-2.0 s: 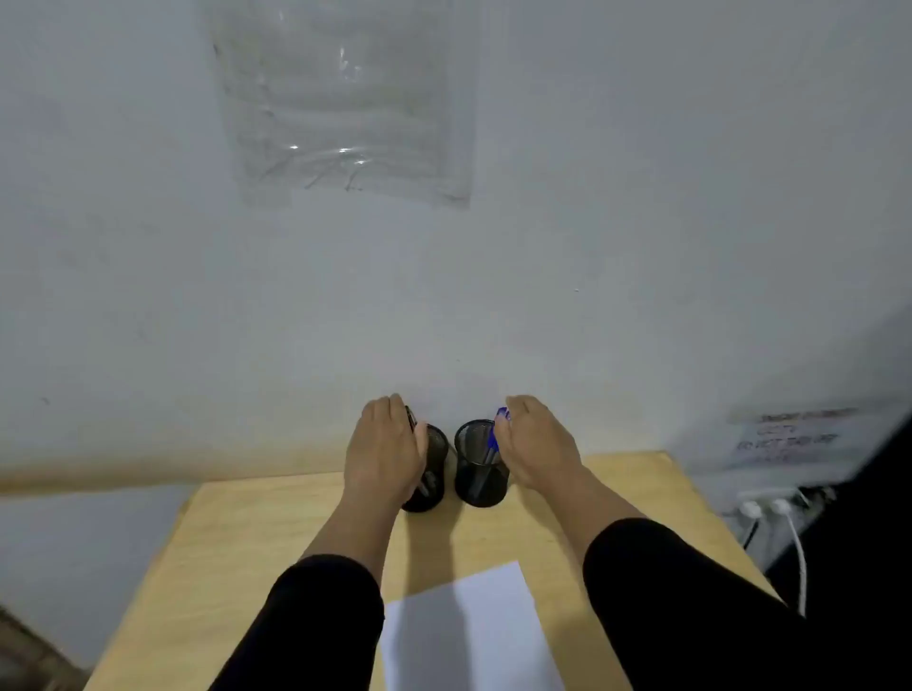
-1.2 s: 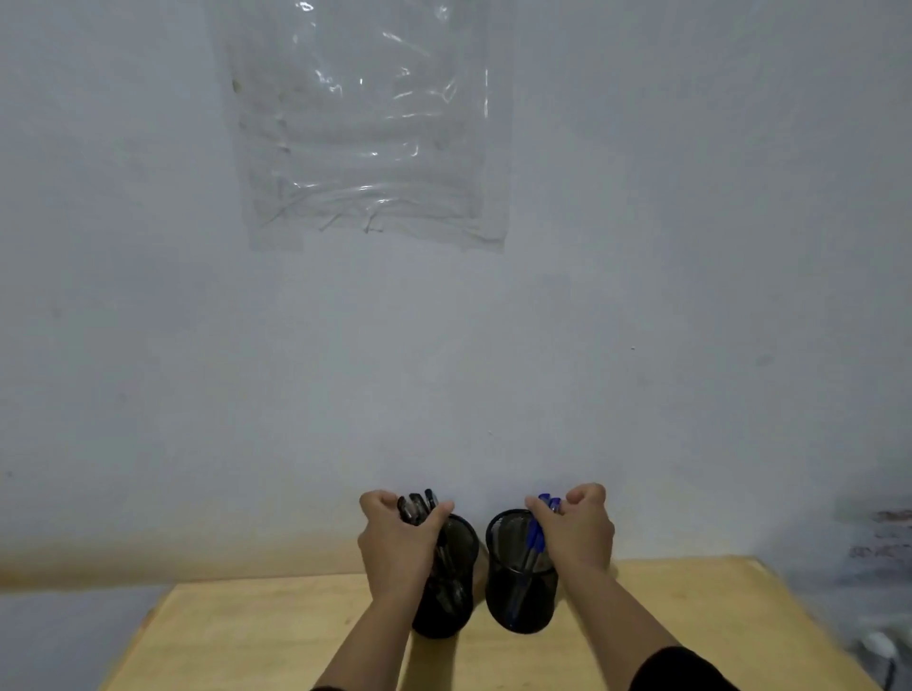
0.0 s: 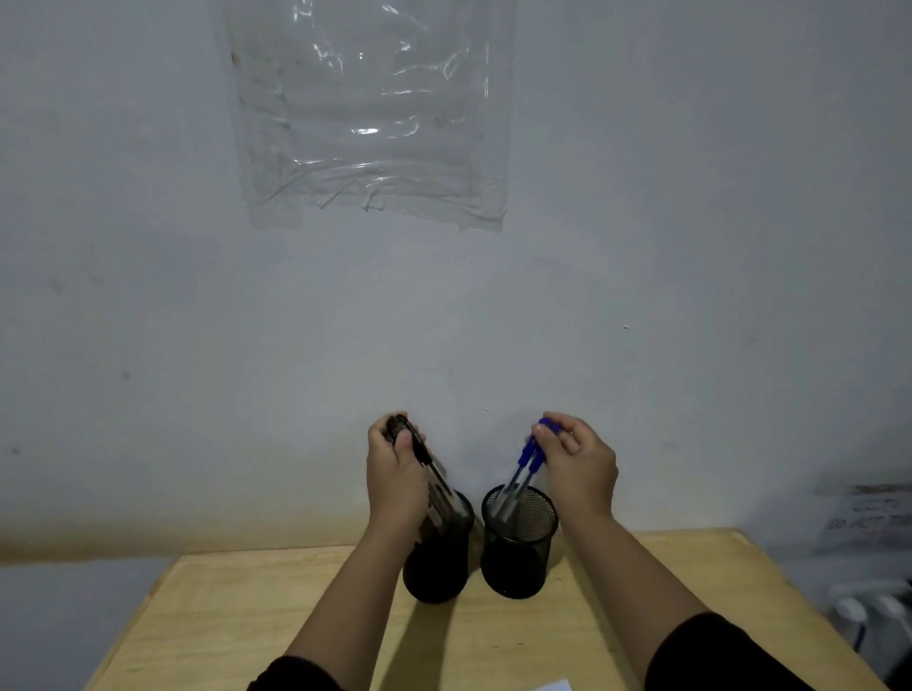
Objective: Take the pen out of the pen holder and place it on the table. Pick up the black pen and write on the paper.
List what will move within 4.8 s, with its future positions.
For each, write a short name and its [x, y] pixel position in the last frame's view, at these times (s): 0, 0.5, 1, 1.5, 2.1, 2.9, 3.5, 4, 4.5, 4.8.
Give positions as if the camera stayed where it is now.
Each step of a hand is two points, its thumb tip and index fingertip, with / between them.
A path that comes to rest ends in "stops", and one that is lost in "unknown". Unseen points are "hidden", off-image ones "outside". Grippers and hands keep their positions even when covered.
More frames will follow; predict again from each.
black gel pen: hidden hidden [415, 658] [422, 680] [412, 625] [525, 685] outside outside outside outside
pair of blue pens: [522, 473] [541, 579] [548, 628] [560, 632] stops
white sheet of paper: [554, 685] [554, 685] [554, 685] [554, 685] [554, 685] [554, 685] outside outside stops
pen cap with black clip: hidden hidden hidden hidden [348, 645] outside outside stops
left hand: [399, 425]/[405, 411] [345, 564]/[336, 542] [360, 610]/[350, 596] [353, 651]/[368, 628] [361, 635]/[372, 627] outside/[379, 682] outside outside outside outside
right hand: [538, 430]/[542, 419] [581, 541]/[589, 533] [585, 593]/[596, 586] [465, 643]/[469, 625] [430, 611]/[434, 619] [474, 665]/[467, 677] outside outside outside outside

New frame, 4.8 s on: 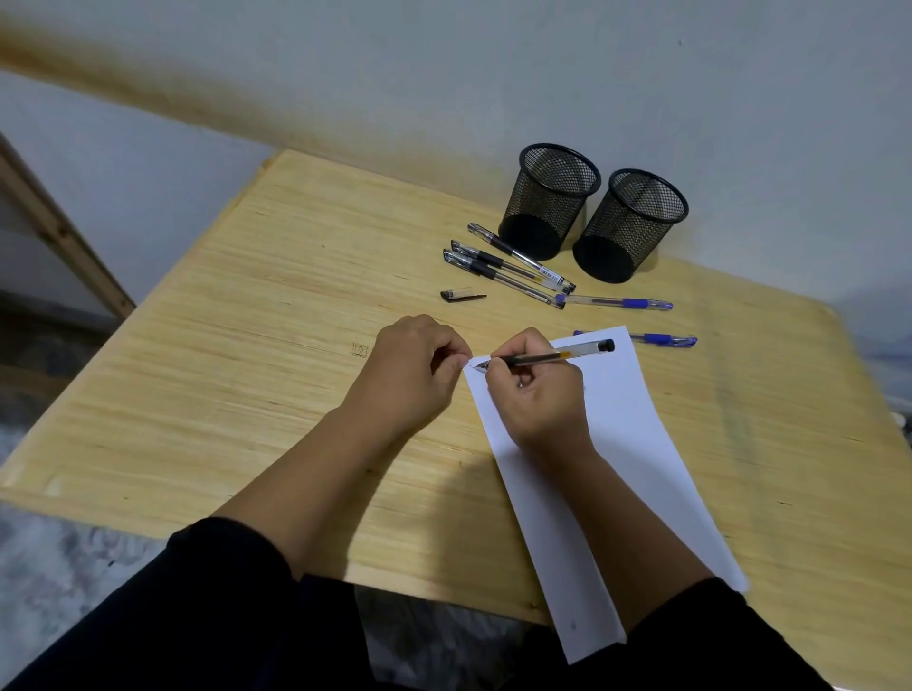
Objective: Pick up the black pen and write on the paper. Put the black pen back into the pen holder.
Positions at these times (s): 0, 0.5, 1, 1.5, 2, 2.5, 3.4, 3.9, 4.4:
black gel pen: [546, 356] [549, 354] [550, 354] [553, 351] [588, 349] [606, 309] [601, 311] [541, 291] [634, 78]
pen cap with black clip: [463, 296] [463, 296] [463, 296] [463, 296] [463, 296] [492, 296] [517, 303] [516, 219] outside
left hand: [460, 352]/[469, 356] [462, 353]/[474, 351] [459, 352]/[474, 350] [459, 351]/[474, 351] [452, 308]/[450, 274] [476, 298]/[483, 289] [519, 308]/[532, 299] [507, 215]/[535, 183] [557, 158]/[515, 117]
right hand: [494, 359]/[493, 367] [498, 355]/[495, 363] [499, 354]/[498, 361] [504, 352]/[501, 359] [538, 337]/[533, 336] [568, 295]/[567, 297] [572, 298]/[579, 299] [546, 314]/[554, 307] [618, 104]/[622, 98]

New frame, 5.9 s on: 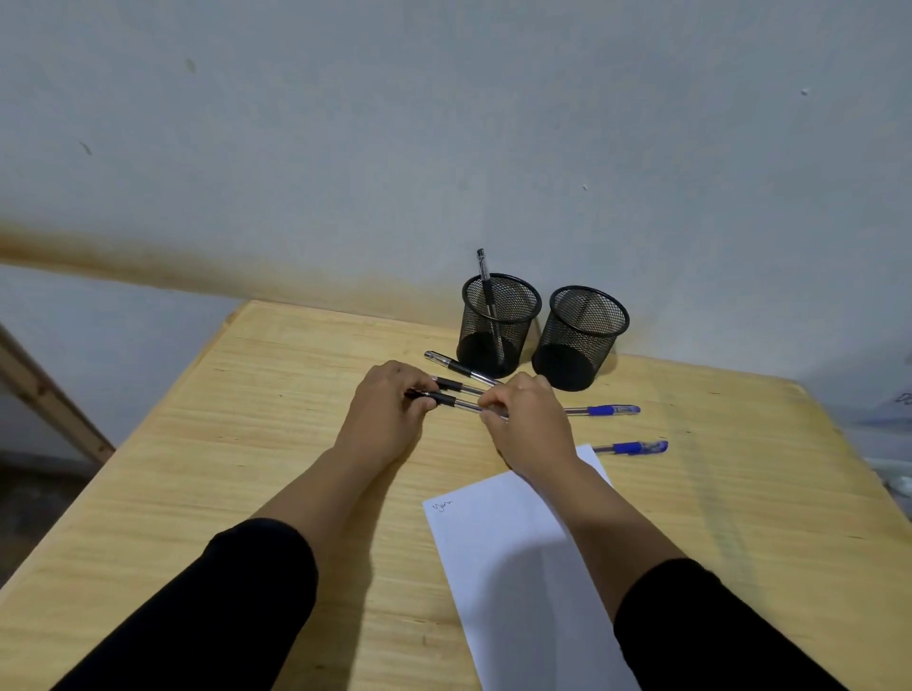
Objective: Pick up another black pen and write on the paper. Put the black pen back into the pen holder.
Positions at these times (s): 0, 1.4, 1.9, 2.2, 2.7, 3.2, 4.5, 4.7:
black gel pen: [460, 405] [573, 451] [545, 489] [530, 494] [528, 492] [528, 490] [561, 478] [562, 460]
pen cap with black clip: [418, 395] [437, 446] [430, 456] [430, 456] [430, 456] [430, 456] [435, 450] [448, 435]
left hand: [430, 400]/[436, 386] [435, 436]/[444, 420] [458, 511]/[455, 489] [458, 517]/[454, 488] [459, 517]/[452, 490] [459, 519]/[458, 484] [432, 453]/[430, 438] [442, 438]/[450, 430]
right hand: [481, 402]/[479, 392] [523, 427]/[516, 432] [487, 488]/[479, 485] [475, 497]/[468, 499] [476, 497]/[471, 501] [479, 491]/[474, 495] [516, 463]/[508, 461] [518, 440]/[508, 443]

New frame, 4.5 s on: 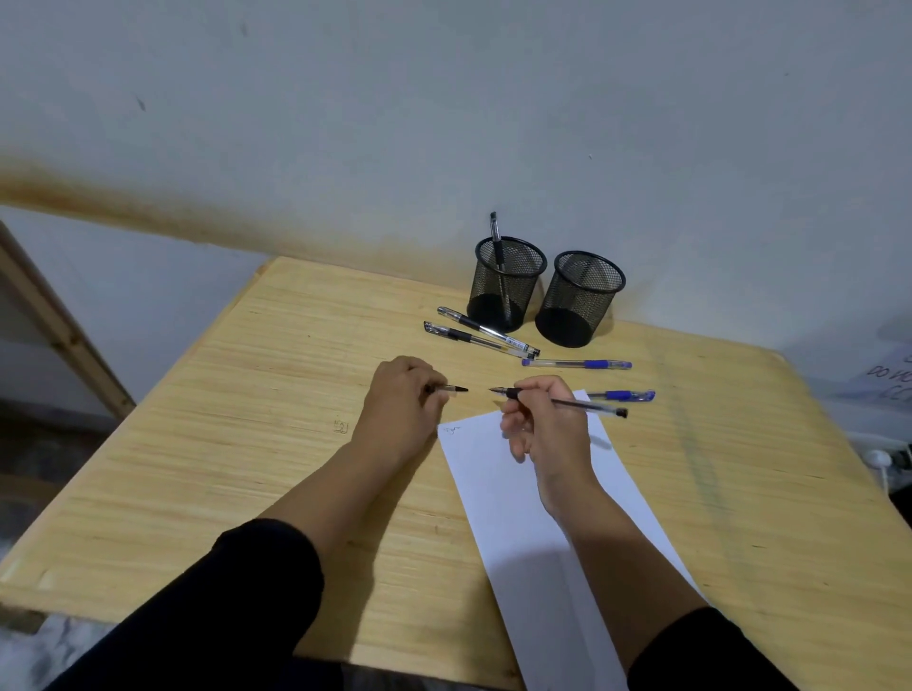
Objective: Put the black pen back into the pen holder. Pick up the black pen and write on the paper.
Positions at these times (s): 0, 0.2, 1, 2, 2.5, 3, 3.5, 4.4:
black gel pen: [559, 400] [559, 382] [537, 374] [757, 438] outside outside hidden hidden
pen cap with black clip: [446, 388] [460, 371] [467, 371] [731, 367] outside outside hidden hidden
left hand: [444, 387]/[442, 376] [455, 371]/[462, 365] [471, 366]/[484, 366] [636, 395]/[623, 354] outside outside outside [666, 341]/[645, 328]
right hand: [520, 393]/[513, 389] [522, 370]/[514, 371] [507, 365]/[510, 373] [725, 401]/[739, 392] outside outside outside [821, 401]/[816, 378]

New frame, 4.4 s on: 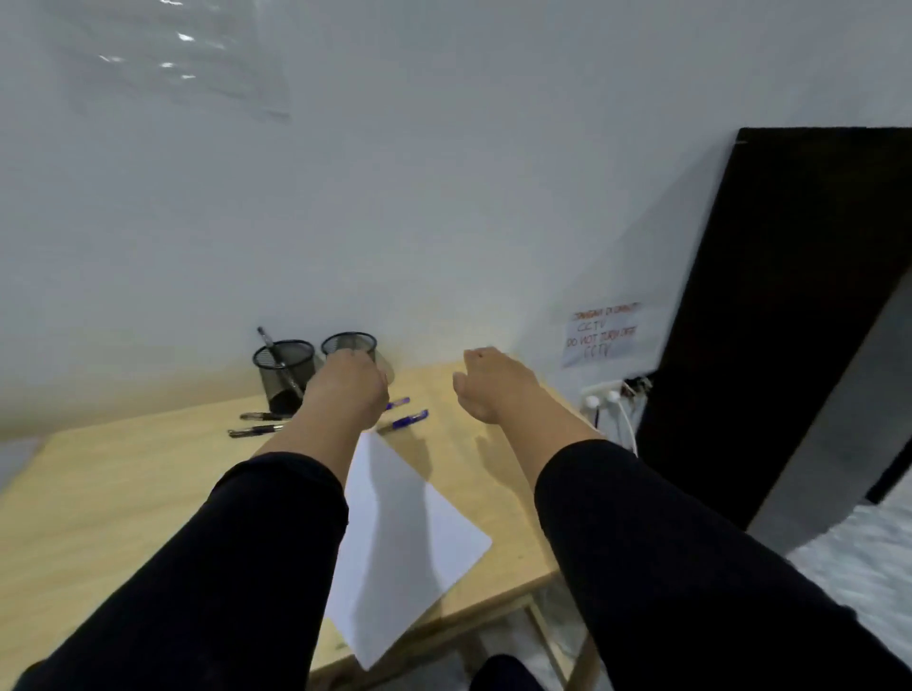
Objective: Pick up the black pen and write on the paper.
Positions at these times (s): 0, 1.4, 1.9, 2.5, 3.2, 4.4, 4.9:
black gel pen: [259, 430] [260, 396] [337, 382] [330, 434] [309, 447] [313, 443] [315, 443]
pen cap with black clip: hidden [222, 418] [220, 459] [263, 479] [255, 479] stops
left hand: [371, 369]/[367, 367] [213, 417]/[226, 415] [210, 461]/[227, 456] [245, 469]/[245, 457] [266, 502]/[264, 493] [266, 501]/[271, 487] [265, 501]/[268, 486]
right hand: [464, 369]/[471, 358] [267, 382]/[279, 372] [311, 382]/[304, 396] [298, 441]/[294, 444] [285, 472]/[281, 477] [284, 471]/[285, 473] [286, 469]/[288, 472]

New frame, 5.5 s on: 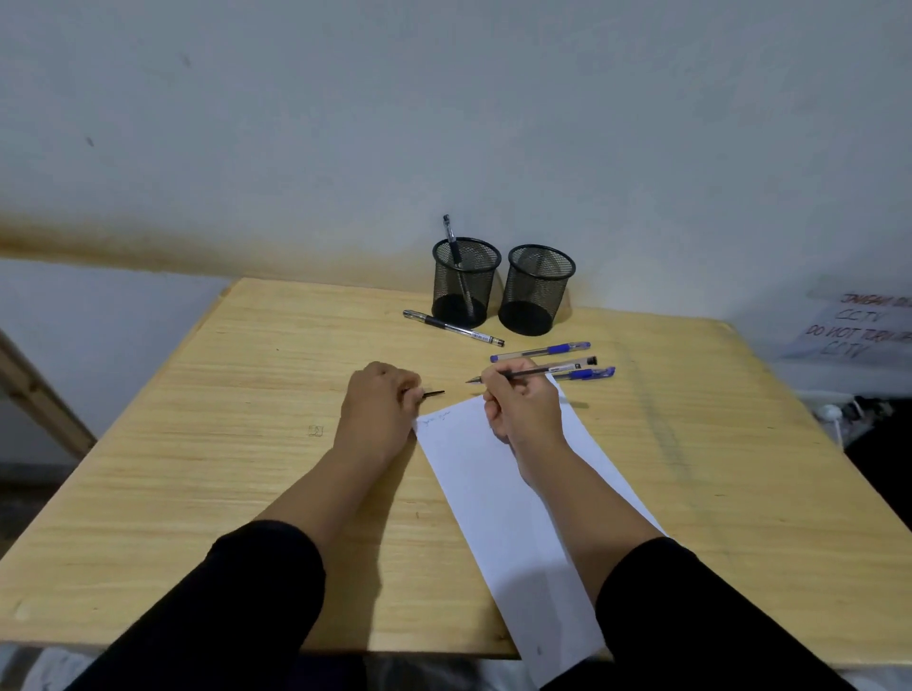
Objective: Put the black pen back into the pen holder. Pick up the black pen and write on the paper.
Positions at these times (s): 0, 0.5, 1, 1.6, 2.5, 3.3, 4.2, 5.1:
black gel pen: [532, 370] [536, 351] [527, 356] [480, 356] [459, 249] [462, 265] stops
black gel pen with white label: [453, 328] [453, 328] [453, 328] [453, 328] [453, 328] [456, 326] [512, 324] [552, 358]
pen cap with black clip: [428, 395] [450, 368] [461, 365] [437, 312] [447, 203] hidden hidden hidden
left hand: [414, 385]/[414, 375] [437, 365]/[451, 359] [460, 361]/[474, 356] [436, 312]/[456, 288] [463, 259]/[444, 237] [415, 322]/[420, 306] [456, 324]/[468, 319] [494, 345]/[512, 344]
right hand: [485, 371]/[484, 373] [500, 347]/[502, 355] [497, 354]/[505, 360] [495, 375]/[497, 367] [455, 248]/[460, 246] [477, 326]/[478, 317] [485, 312]/[482, 316] [526, 341]/[519, 351]

